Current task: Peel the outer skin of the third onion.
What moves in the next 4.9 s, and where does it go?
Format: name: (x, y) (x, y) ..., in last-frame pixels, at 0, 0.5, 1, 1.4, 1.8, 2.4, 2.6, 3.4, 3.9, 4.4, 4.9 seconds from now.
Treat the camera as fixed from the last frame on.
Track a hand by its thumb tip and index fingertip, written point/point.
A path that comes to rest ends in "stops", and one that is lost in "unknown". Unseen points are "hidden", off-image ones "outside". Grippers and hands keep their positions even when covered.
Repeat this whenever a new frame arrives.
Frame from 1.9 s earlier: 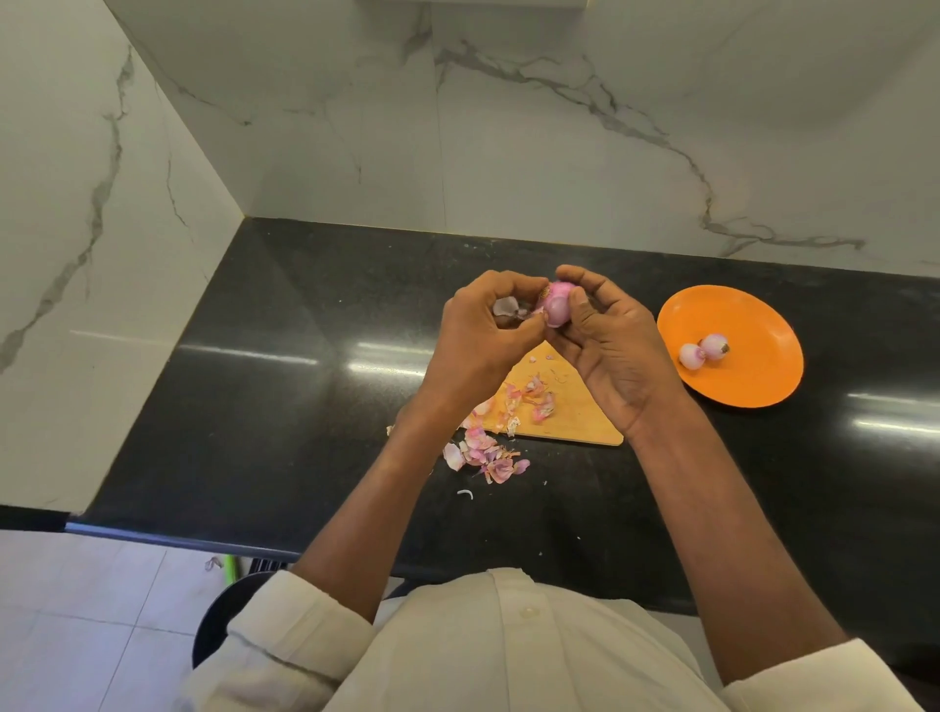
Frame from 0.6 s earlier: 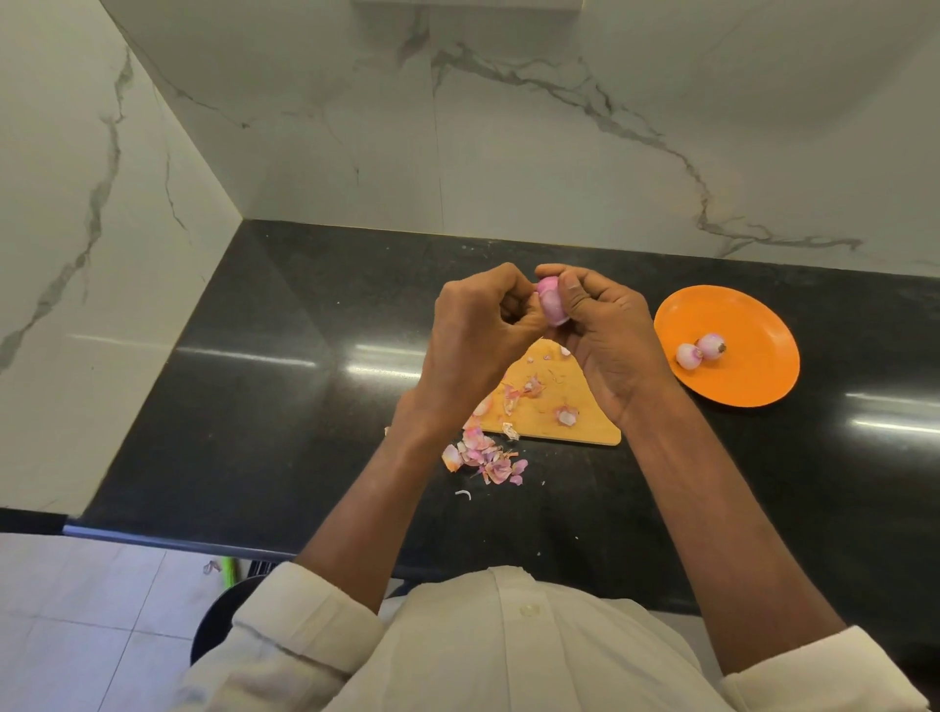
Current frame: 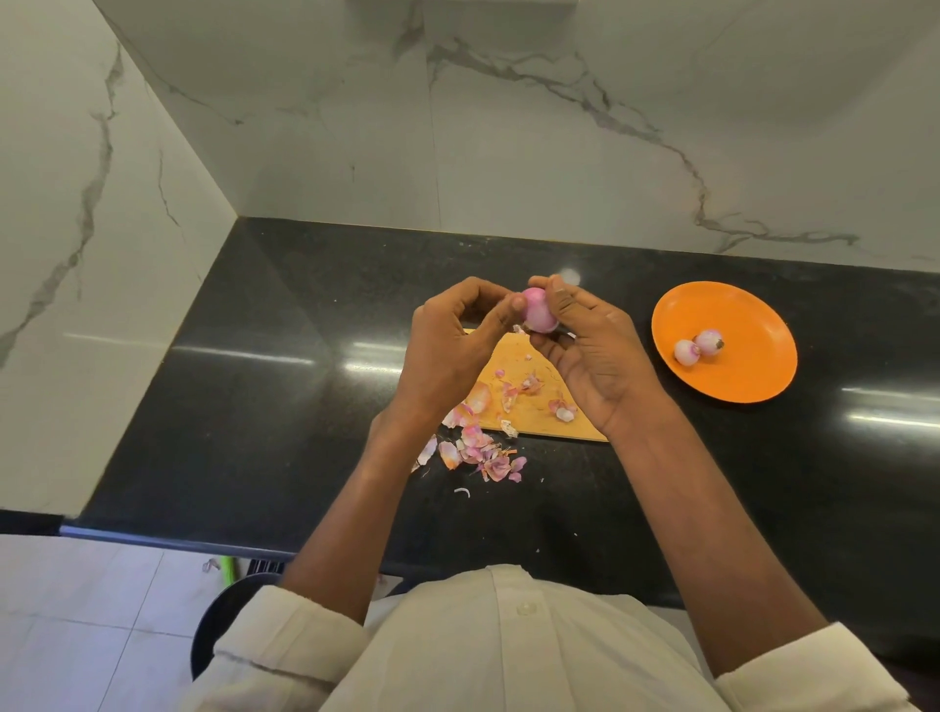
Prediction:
small pink onion: (539, 308) (501, 319) (495, 319) (488, 313) (482, 311) (491, 306) (481, 306) (494, 322) (491, 316) (491, 326) (480, 308)
left hand: (519, 308)/(509, 301) (507, 323)/(492, 315) (470, 319)/(475, 310) (473, 323)/(467, 301) (483, 306)/(470, 310) (473, 304)/(467, 282) (458, 297)/(460, 288) (478, 326)/(475, 308) (472, 315)/(468, 304) (472, 336)/(470, 310) (454, 299)/(453, 299)
right hand: (552, 289)/(533, 285) (514, 312)/(507, 303) (509, 304)/(500, 297) (499, 309)/(489, 290) (493, 315)/(488, 287) (491, 311)/(493, 279) (487, 313)/(489, 281) (498, 325)/(490, 294) (496, 321)/(492, 288) (500, 329)/(485, 295) (490, 317)/(481, 278)

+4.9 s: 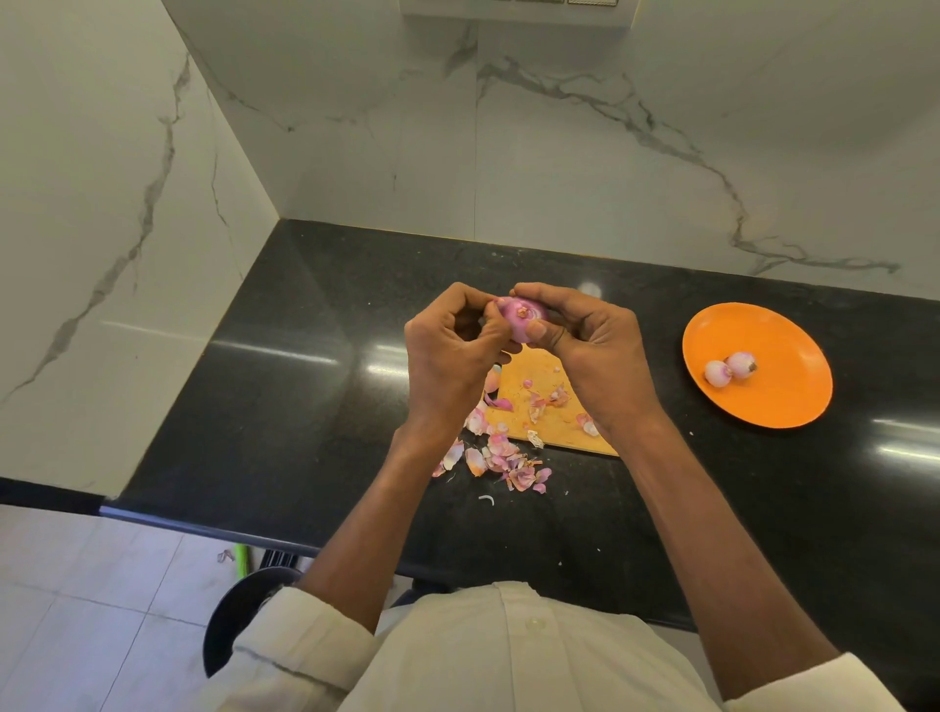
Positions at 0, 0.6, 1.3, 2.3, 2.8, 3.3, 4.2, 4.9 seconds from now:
small pink onion: (521, 319) (526, 318) (532, 322) (524, 338) (545, 335) (553, 325) (522, 342) (518, 348)
left hand: (497, 309)/(495, 309) (510, 320)/(511, 298) (500, 325)/(503, 317) (506, 341)/(505, 322) (541, 336)/(531, 317) (535, 336)/(531, 309) (486, 336)/(491, 321) (508, 355)/(503, 330)
right hand: (531, 328)/(525, 290) (539, 329)/(537, 292) (532, 328)/(534, 297) (521, 352)/(525, 316) (557, 339)/(550, 311) (564, 334)/(561, 302) (537, 325)/(514, 320) (529, 349)/(528, 329)

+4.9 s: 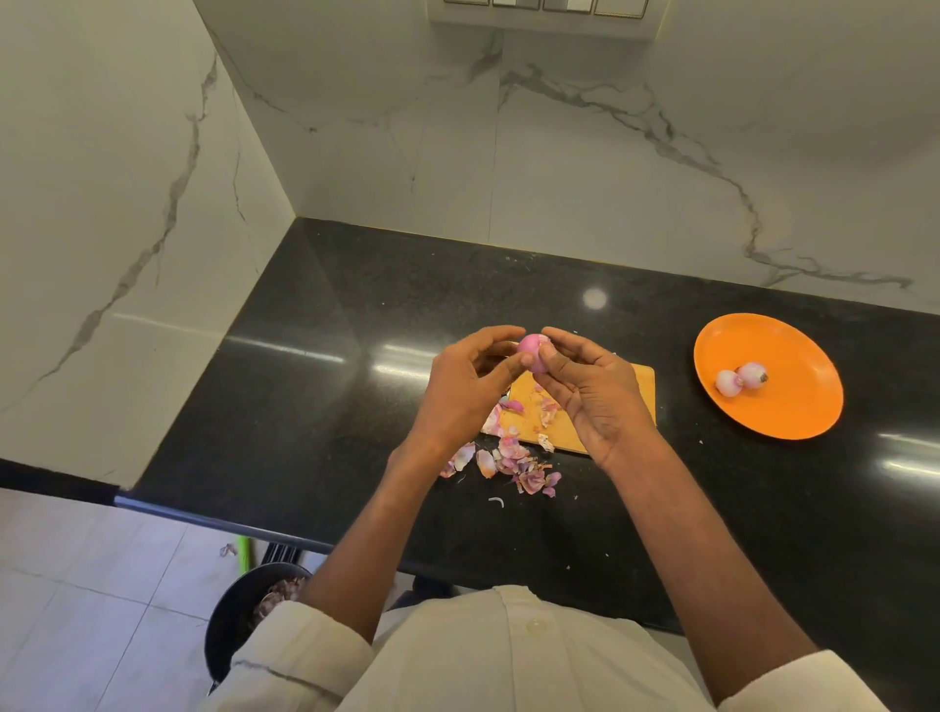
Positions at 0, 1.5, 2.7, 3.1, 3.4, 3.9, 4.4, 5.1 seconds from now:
small pink onion: (535, 352) (565, 339) (526, 360) (556, 359) (575, 355) (562, 327) (527, 360) (507, 381)
left hand: (525, 358)/(521, 334) (533, 332)/(529, 323) (517, 360)/(515, 337) (556, 354)/(546, 339) (573, 348)/(566, 328) (534, 321)/(531, 302) (507, 355)/(507, 342) (496, 368)/(501, 355)
right hand: (546, 353)/(544, 334) (576, 348)/(572, 316) (529, 371)/(536, 342) (561, 360)/(560, 336) (581, 347)/(577, 329) (576, 326)/(573, 306) (539, 348)/(524, 338) (510, 385)/(517, 356)

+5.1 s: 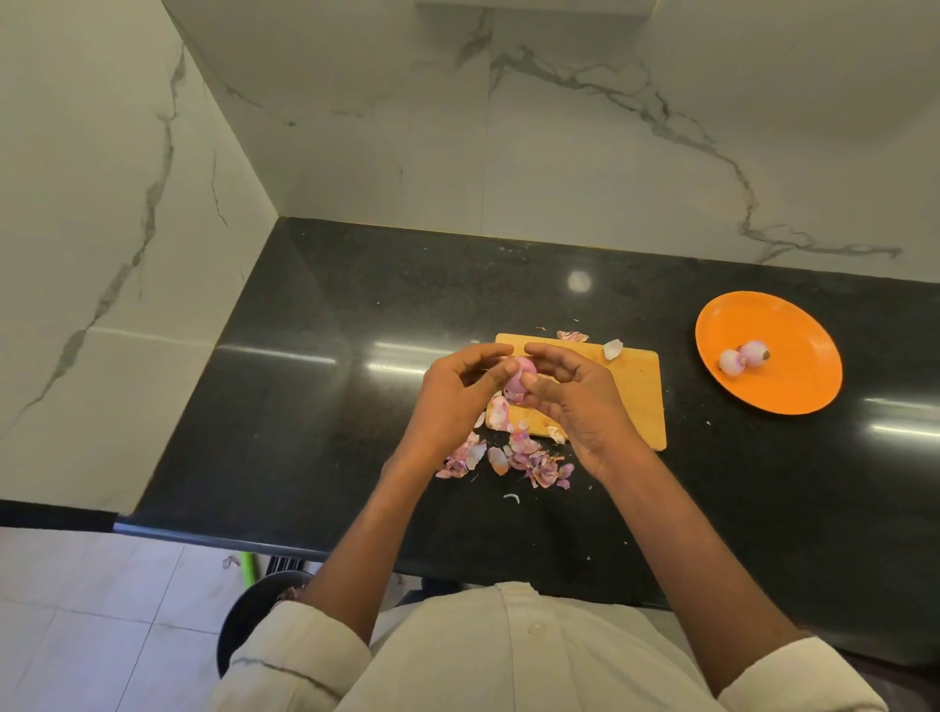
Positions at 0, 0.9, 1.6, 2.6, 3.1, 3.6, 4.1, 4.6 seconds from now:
small pink onion: (519, 377) (568, 350) (546, 370) (583, 363) (585, 347) (571, 344) (557, 349) (514, 357)
left hand: (507, 365)/(510, 351) (539, 351)/(539, 341) (502, 379)/(510, 370) (573, 365)/(576, 342) (578, 356)/(570, 342) (557, 347)/(553, 339) (537, 356)/(539, 338) (513, 362)/(509, 369)
right hand: (521, 381)/(526, 351) (584, 348)/(571, 327) (552, 372)/(539, 353) (590, 361)/(578, 347) (591, 351)/(582, 325) (582, 348)/(570, 324) (568, 339)/(550, 335) (516, 344)/(512, 336)

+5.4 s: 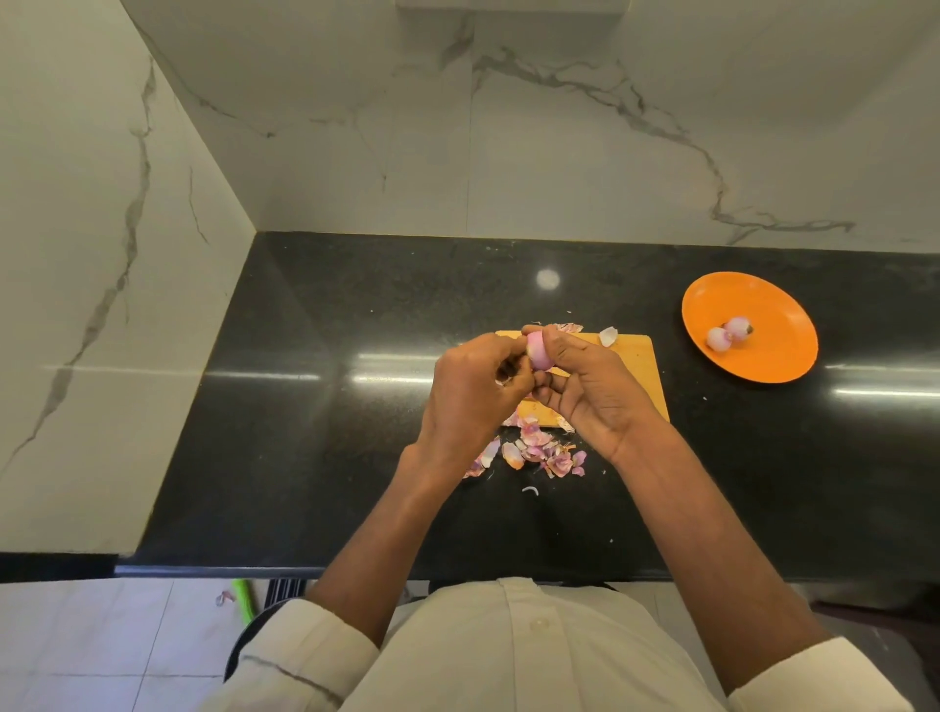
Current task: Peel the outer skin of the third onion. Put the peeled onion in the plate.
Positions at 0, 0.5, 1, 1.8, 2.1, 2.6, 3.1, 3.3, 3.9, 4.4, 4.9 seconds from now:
small pink onion: (538, 349) (569, 346) (571, 351) (560, 348) (554, 352) (546, 349) (549, 354) (559, 361) (619, 380) (759, 369) (758, 354)
left hand: (527, 364)/(524, 350) (549, 352)/(547, 341) (576, 359)/(553, 379) (550, 352)/(542, 348) (536, 353)/(537, 358) (523, 354)/(526, 352) (524, 364)/(528, 352) (537, 370)/(541, 360) (585, 378)/(599, 382) (721, 397)/(712, 398) (714, 406)/(708, 372)
right hand: (541, 336)/(524, 338) (584, 315)/(555, 342) (582, 318)/(558, 352) (558, 370)/(558, 326) (551, 370)/(551, 327) (535, 374)/(538, 325) (535, 382)/(540, 330) (540, 389)/(547, 337) (635, 387)/(635, 358) (769, 367)/(782, 361) (771, 352)/(777, 346)

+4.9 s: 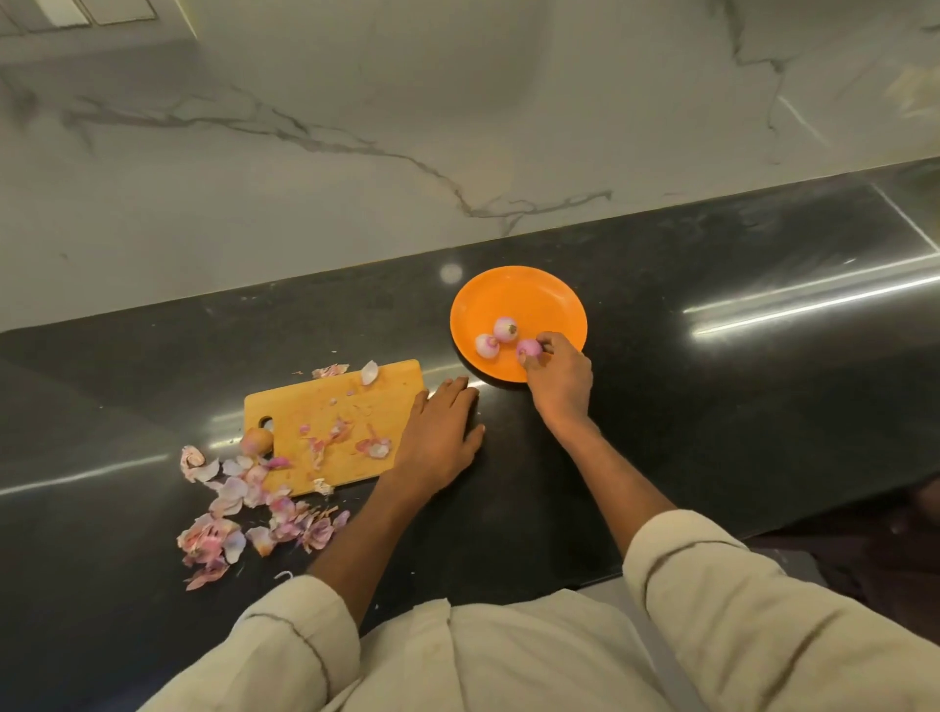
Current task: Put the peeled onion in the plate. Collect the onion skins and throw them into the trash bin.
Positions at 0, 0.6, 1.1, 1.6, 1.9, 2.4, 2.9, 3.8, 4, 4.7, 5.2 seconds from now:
bunch of pink onion skins: (264, 521) (264, 521) (264, 521) (270, 525) (282, 522) (255, 525) (248, 525) (219, 511) (213, 509) (99, 500) outside
left hand: (478, 423)/(473, 386) (293, 458)/(290, 432) (257, 460)/(247, 428) (232, 476)/(245, 466) (220, 483)/(230, 475) (219, 501)/(216, 465) (225, 545)/(206, 484) (206, 522)/(216, 491) (207, 517)/(211, 490) (97, 509)/(96, 481) outside
right hand: (527, 350)/(537, 341) (387, 408)/(382, 373) (338, 412)/(324, 391) (320, 447)/(309, 424) (334, 466)/(356, 425) (280, 466)/(277, 433) (274, 516)/(293, 475) (232, 515)/(226, 486) (230, 508)/(225, 481) (141, 491)/(114, 470) outside

